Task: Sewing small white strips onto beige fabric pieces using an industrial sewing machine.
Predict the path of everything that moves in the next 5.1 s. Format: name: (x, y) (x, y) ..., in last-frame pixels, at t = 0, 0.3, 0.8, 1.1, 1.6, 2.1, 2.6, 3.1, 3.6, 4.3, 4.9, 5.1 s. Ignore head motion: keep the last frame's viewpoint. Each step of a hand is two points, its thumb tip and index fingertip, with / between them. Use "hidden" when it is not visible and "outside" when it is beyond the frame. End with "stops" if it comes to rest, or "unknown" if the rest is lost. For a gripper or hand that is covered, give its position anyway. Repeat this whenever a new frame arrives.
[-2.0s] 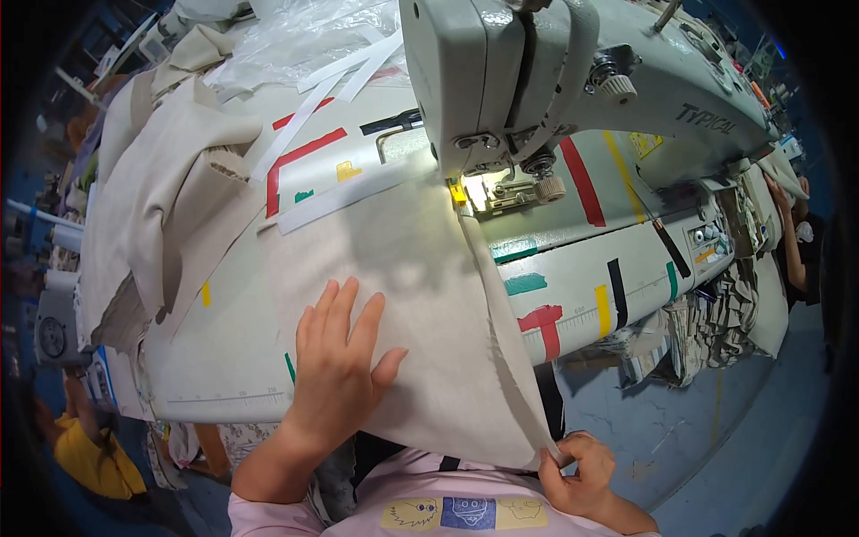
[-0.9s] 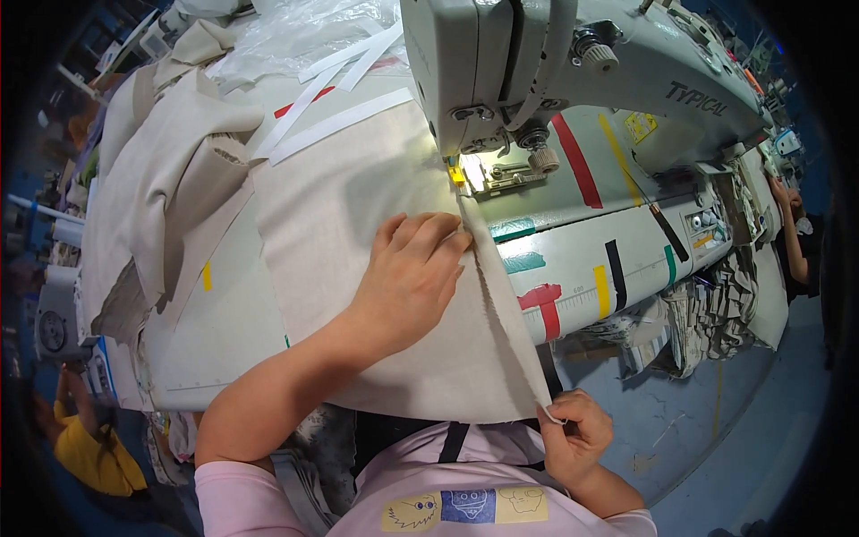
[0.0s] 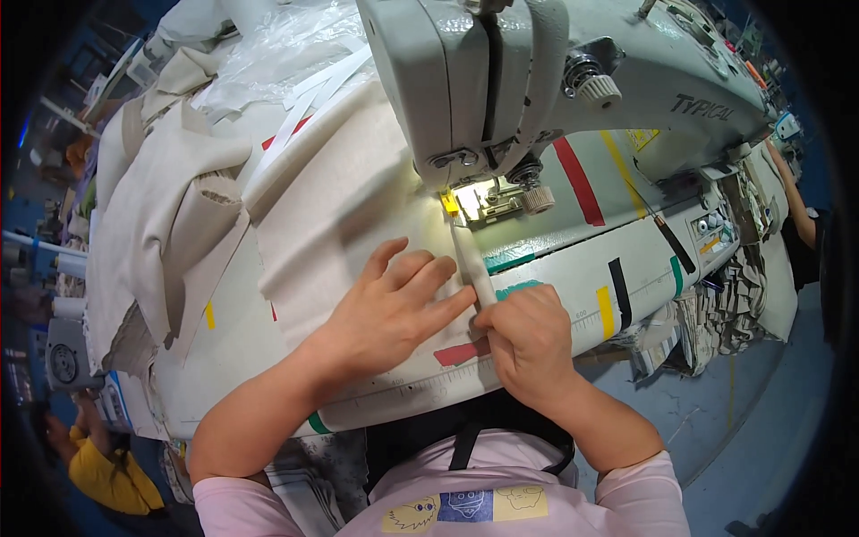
beige fabric piece with white strip: (356, 228) (347, 194) (349, 185) (343, 190) (343, 186) (345, 186) (343, 183) (331, 178) (326, 172) stops
metal swing-away hemming guide: (494, 205) (494, 205) (494, 205) (496, 207) (503, 203) hidden hidden hidden hidden (521, 268) stops
left hand: (429, 316)/(467, 291) (417, 275)/(449, 257) (418, 278)/(436, 251) (420, 270)/(440, 237) (426, 275)/(447, 246) (433, 281)/(450, 252) (428, 286)/(452, 255) (416, 257)/(432, 241) (408, 239)/(423, 226) (409, 242)/(429, 221) (412, 248)/(432, 224) (410, 243)/(428, 212)
right hand: (494, 323)/(487, 327) (473, 277)/(471, 280) (465, 262)/(461, 260) (496, 246)/(487, 222) (471, 257)/(493, 236) (483, 256)/(479, 249) (481, 271)/(471, 252) (479, 262)/(462, 225) (489, 247)/(479, 227) (493, 215)/(486, 198) (499, 223)/(489, 206) (533, 236)/(521, 213)

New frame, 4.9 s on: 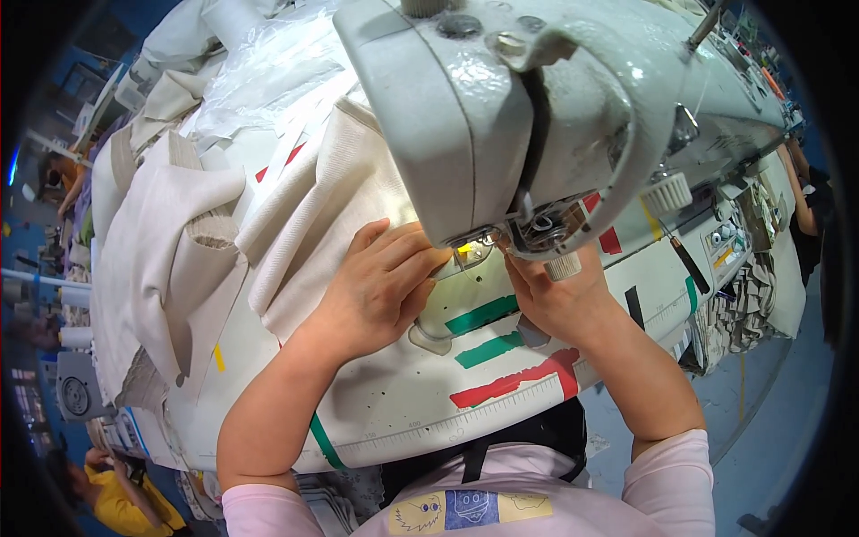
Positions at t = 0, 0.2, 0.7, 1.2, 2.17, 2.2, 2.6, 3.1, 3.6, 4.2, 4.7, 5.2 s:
beige fabric piece with white strip: (326, 208) (324, 208) (308, 226) (319, 234) (320, 237) (321, 237) (315, 241) (311, 243) (312, 238) (310, 247) stops
black-handled awl: (687, 263) (687, 263) (675, 244) (664, 241) (713, 259) (713, 259) (713, 259) (713, 259) (705, 237) hidden hidden hidden
left hand: (420, 284)/(440, 258) (418, 278)/(436, 246) (398, 265)/(418, 243) (401, 290)/(401, 281) (416, 303)/(409, 298) (415, 303)/(409, 298) (410, 306)/(408, 299) stops
right hand: (511, 257)/(500, 241) (547, 269)/(534, 248) (681, 256)/(680, 230) (670, 245)/(666, 228) (701, 211)/(695, 195) (700, 211)/(695, 196) (701, 207)/(697, 195) (695, 225)/(694, 211) (703, 243)/(705, 230) (747, 239)/(757, 235) (740, 217)/(738, 226) (732, 204)/(726, 195)

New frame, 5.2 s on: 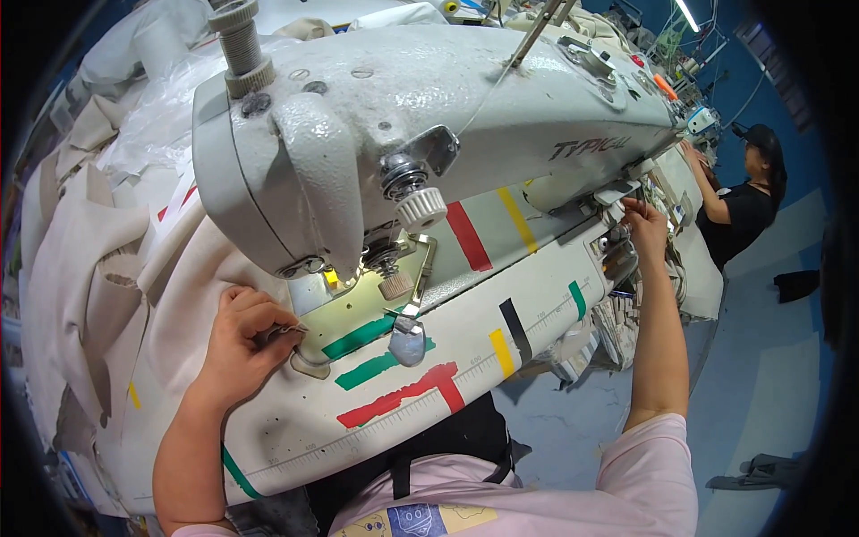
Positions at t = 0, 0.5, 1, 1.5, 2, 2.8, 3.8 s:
beige fabric piece with white strip: (199, 285) (197, 284) (215, 271) (211, 276) (212, 278) (249, 369) (289, 397)
left hand: (294, 338)/(291, 332) (295, 337)/(291, 333) (307, 332)/(301, 326) (313, 343)/(316, 331) (317, 351)/(319, 342) (299, 458)/(257, 403) (305, 371)/(307, 328)
right hand: (627, 210)/(620, 202) (649, 223)/(646, 217) (603, 267)/(600, 265) (350, 359)/(359, 338) (333, 354)/(351, 347) (469, 295)/(484, 252) (395, 412)/(393, 384)

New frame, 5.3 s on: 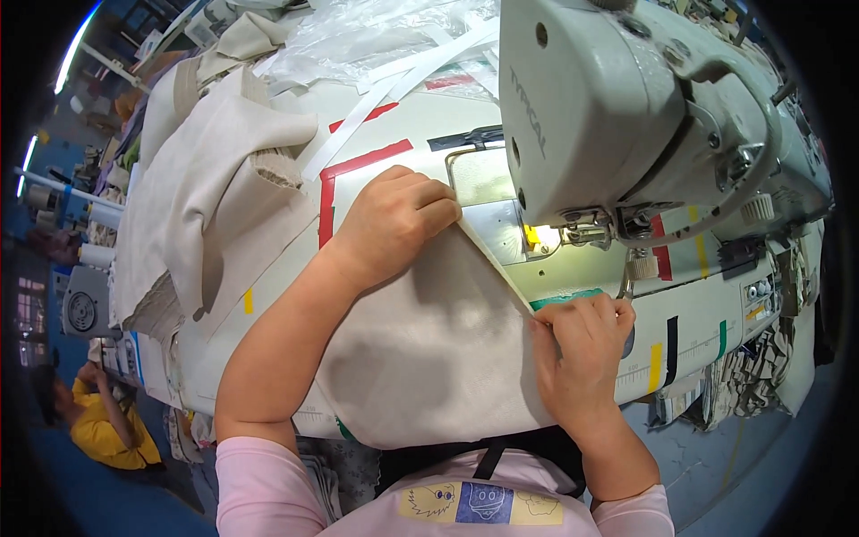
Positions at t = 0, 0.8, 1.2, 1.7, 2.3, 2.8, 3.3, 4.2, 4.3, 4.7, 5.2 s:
beige fabric piece with white strip: (429, 342) (454, 341) (457, 338) (449, 337) (441, 334) (444, 346) (443, 345) (440, 347) (438, 350) (449, 351) (456, 346)
metal swing-away hemming guide: (625, 298) (625, 298) (625, 298) (625, 298) (625, 298) (625, 298) (625, 298) (625, 298) (625, 298) (625, 298) (628, 317)
left hand: (432, 221)/(452, 214) (459, 220)/(460, 211) (483, 219)/(489, 211) (462, 227)/(469, 215) (456, 232)/(460, 221) (483, 322)/(486, 257) (503, 343)/(528, 269) (504, 332)/(523, 264) (495, 333)/(518, 263) (384, 363)/(365, 300) (587, 322)/(615, 303)
right hand: (539, 329)/(544, 321) (539, 284)/(541, 270) (539, 299)/(546, 279) (543, 315)/(549, 303) (542, 340)/(539, 325) (549, 378)/(545, 349) (549, 402)/(547, 376) (548, 396)/(550, 372) (545, 402)/(553, 376) (541, 435)/(556, 420) (530, 458)/(540, 446)

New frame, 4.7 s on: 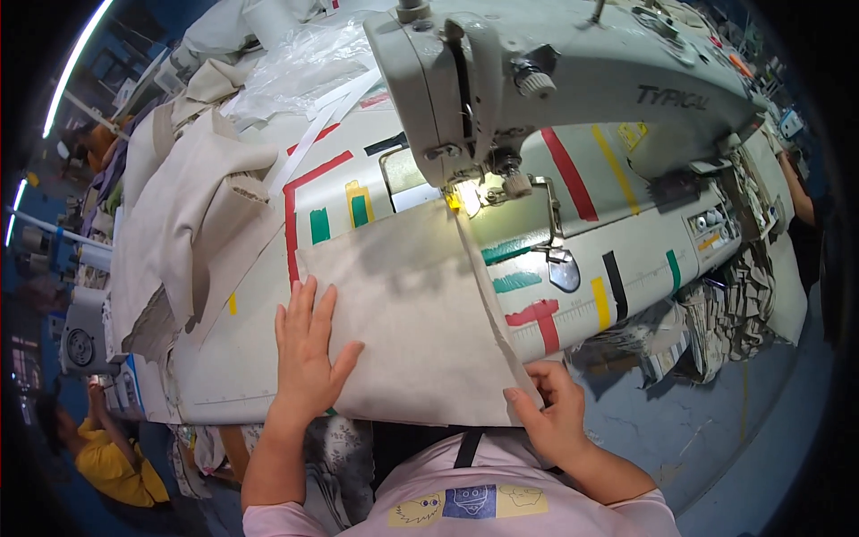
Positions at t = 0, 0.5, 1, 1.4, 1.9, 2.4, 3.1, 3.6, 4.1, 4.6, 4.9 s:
beige fabric piece with white strip: (409, 322) (414, 317) (426, 333) (462, 337) (500, 310) (462, 323) (432, 330) (425, 317) (413, 291) (395, 289) (397, 283)
metal swing-away hemming guide: (560, 258) (562, 261) (515, 254) (513, 254) (526, 249) (515, 205) (500, 204) stops
left hand: (356, 346)/(332, 289) (527, 275)/(551, 254) (464, 300)/(495, 284) (481, 268)/(465, 260) (476, 244)/(475, 235) (515, 239)/(500, 232) (386, 285)/(382, 237) (455, 337)/(459, 282) (422, 243)/(416, 203) (451, 285)/(465, 254) (457, 298)/(474, 262)
right hand: (511, 391)/(524, 376) (506, 416)/(514, 403) (526, 431)/(525, 416) (572, 358)/(560, 350) (630, 319)/(625, 299) (582, 407)/(587, 398) (520, 431)/(530, 428) (563, 453)/(564, 448) (549, 416)/(552, 408) (526, 427)/(535, 427) (536, 433)/(537, 428)

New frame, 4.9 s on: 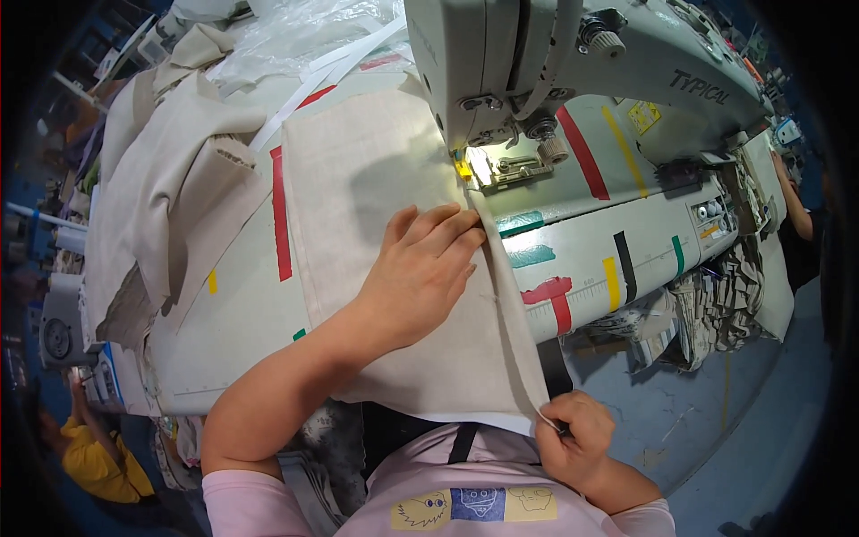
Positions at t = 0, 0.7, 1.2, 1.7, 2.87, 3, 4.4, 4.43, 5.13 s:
beige fabric piece with white strip: (396, 255) (377, 195) (365, 167) (358, 159) (364, 152) (360, 150) (362, 173) (360, 176) (369, 169)
metal swing-away hemming guide: (510, 170) (510, 170) (510, 170) (494, 205) hidden hidden hidden hidden hidden
left hand: (460, 273)/(480, 234) (442, 268)/(477, 248) (431, 232)/(449, 208) (428, 233)/(439, 192) (436, 262)/(446, 236) (476, 273)/(488, 257) (461, 275)/(479, 256) (461, 273)/(478, 254) (471, 278)/(487, 246)
right hand: (543, 417)/(547, 411) (511, 306)/(507, 299) (479, 233)/(482, 229) (499, 202)/(504, 194) (488, 230)/(490, 220) (484, 226)/(485, 218) (509, 257)/(509, 238) (508, 257)/(508, 239) (503, 241)/(496, 216)

